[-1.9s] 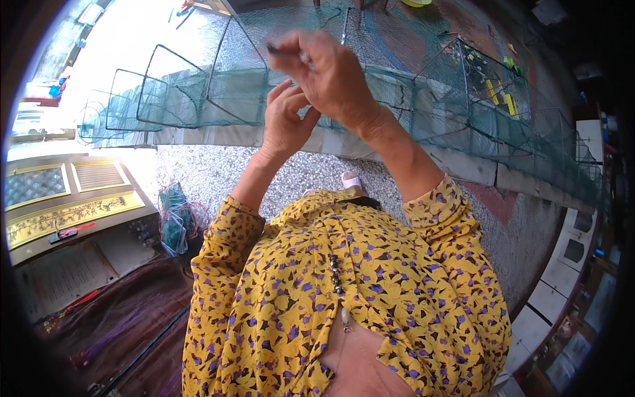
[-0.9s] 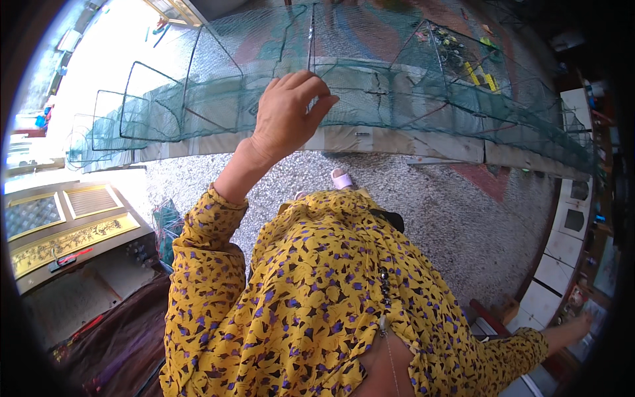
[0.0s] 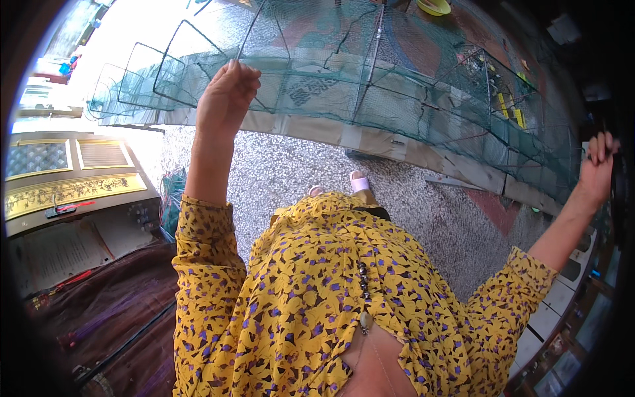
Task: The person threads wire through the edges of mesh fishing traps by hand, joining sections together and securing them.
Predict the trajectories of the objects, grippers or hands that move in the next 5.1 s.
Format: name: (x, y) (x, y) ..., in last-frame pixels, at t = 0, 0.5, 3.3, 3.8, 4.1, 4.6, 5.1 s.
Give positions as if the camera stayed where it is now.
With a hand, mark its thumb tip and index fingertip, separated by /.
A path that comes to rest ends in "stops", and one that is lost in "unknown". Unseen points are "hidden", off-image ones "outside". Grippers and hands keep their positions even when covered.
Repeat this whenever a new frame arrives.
netting needle wound with dark green twine: hidden (456, 44) hidden hidden (502, 167) (423, 197) (389, 161)
left hand: (231, 63)/(243, 70) (224, 63)/(233, 70) (321, 117)/(314, 116) (349, 134)/(353, 135) (314, 75)/(322, 76) (381, 204)/(393, 202) (317, 118)/(325, 100)

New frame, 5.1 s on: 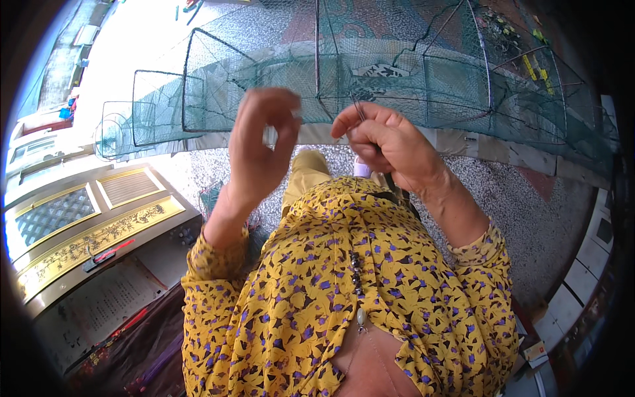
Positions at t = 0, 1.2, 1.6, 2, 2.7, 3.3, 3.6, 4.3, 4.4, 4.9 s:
netting needle wound with dark green twine: (377, 149) (404, 80) (400, 105) (397, 125) (340, 84) (442, 99) (454, 66) (468, 19) (469, 14) (372, 46)
long green mesh fishing trap: (325, 71) (325, 71) (325, 71) (325, 71) (325, 71) (325, 71) (325, 71) (325, 71) (325, 71) (348, 57)
left hand: (295, 123)/(294, 105) (340, 108)/(341, 98) (287, 46)/(299, 54) (316, 65)/(323, 74) (283, 67)/(290, 69) (308, 72)/(311, 71) (309, 71)/(306, 61) (291, 48)/(302, 53) (285, 45)/(295, 49) (346, 62)/(332, 59)
right hand: (354, 134)/(338, 133) (399, 85)/(390, 95) (384, 144)/(384, 129) (373, 115)/(381, 108) (318, 82)/(328, 76) (508, 58)/(469, 33) unknown

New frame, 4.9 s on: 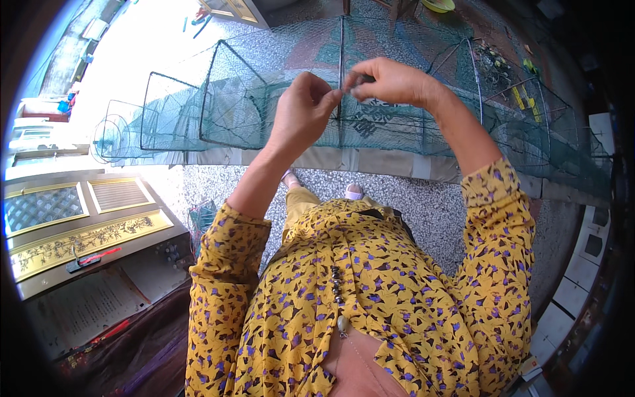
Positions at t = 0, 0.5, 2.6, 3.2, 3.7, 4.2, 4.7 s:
netting needle wound with dark green twine: (363, 79) (338, 66) hidden (385, 109) (348, 110) hidden hidden
left hand: (340, 94)/(327, 91) (333, 95)/(330, 96) (296, 85)/(302, 96) (312, 92)/(316, 103) (296, 86)/(303, 98) (344, 121)/(359, 103) (297, 67)/(310, 77)
right hand: (357, 93)/(353, 85) (322, 83)/(327, 77) (547, 73)/(542, 60) (364, 110)/(364, 105) (324, 115)/(335, 105) unknown

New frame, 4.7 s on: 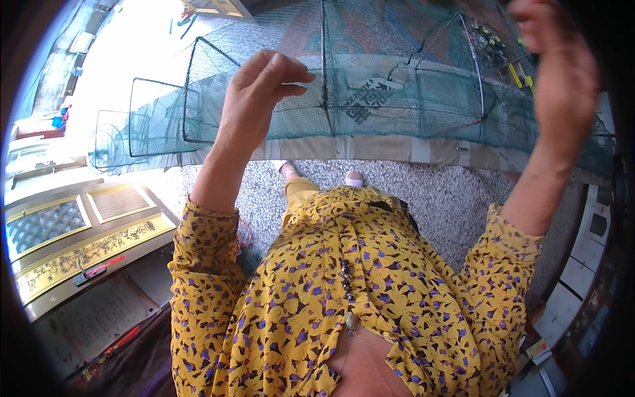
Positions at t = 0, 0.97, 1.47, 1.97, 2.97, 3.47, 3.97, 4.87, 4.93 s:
netting needle wound with dark green twine: hidden (345, 78) outside (368, 31) (351, 66) outside (530, 24) (378, 99) (354, 103)
long green mesh fishing trap: (325, 79) (337, 71) (327, 72) (327, 74) (336, 73) (317, 73) (319, 70) (342, 100) (340, 103)
left hand: (280, 55)/(295, 64) (287, 56)/(296, 67) (327, 83)/(331, 66) (301, 59)/(308, 67) (289, 51)/(298, 61) (299, 66)/(300, 68) (298, 58)/(301, 64) (306, 83)/(306, 93) (298, 85)/(299, 95)
right hand: (549, 20)/(525, 1) (322, 88)/(326, 74) unknown

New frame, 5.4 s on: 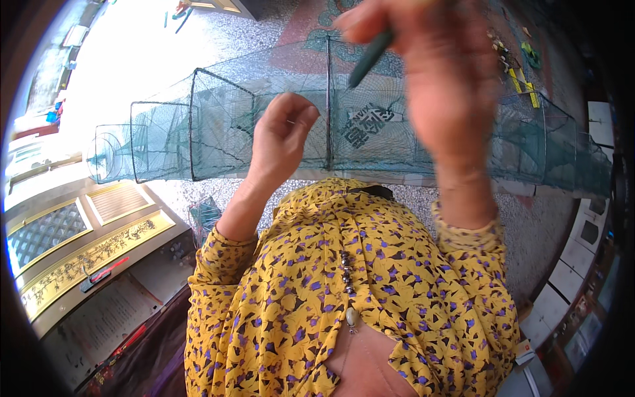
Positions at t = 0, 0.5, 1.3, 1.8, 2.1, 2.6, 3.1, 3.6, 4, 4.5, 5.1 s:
netting needle wound with dark green twine: (372, 55) (367, 84) (363, 103) (326, 111) (469, 35) (403, 80) (381, 97) (344, 93) (505, 59) (409, 70) (345, 87)
left hand: (315, 112)/(314, 112) (313, 103)/(314, 103) (298, 89)/(300, 97) (294, 92)/(296, 92) (337, 115)/(333, 97) (291, 66)/(304, 76) (308, 80)/(314, 92) (301, 82)/(307, 93) (342, 104)/(348, 93) (299, 62)/(307, 70) (292, 69)/(299, 79)

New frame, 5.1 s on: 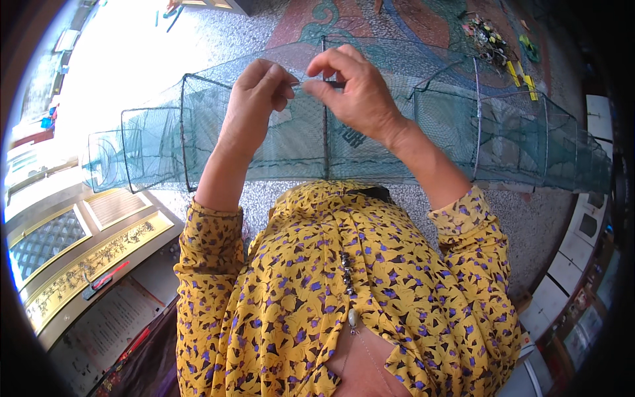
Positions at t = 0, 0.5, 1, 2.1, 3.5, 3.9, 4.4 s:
netting needle wound with dark green twine: (335, 84) hidden hidden (319, 72) (377, 72) (339, 70) hidden
left hand: (280, 68)/(287, 78) (306, 74)/(304, 71) (271, 45)/(286, 49) (283, 57)/(288, 64) (294, 50)/(301, 64) (278, 49)/(288, 62) (315, 55)/(316, 58)
right hand: (309, 88)/(315, 77) (319, 31)/(321, 26) (358, 49)/(362, 46) (287, 68)/(294, 62) (353, 70)/(353, 68) (314, 70)/(320, 59) unknown

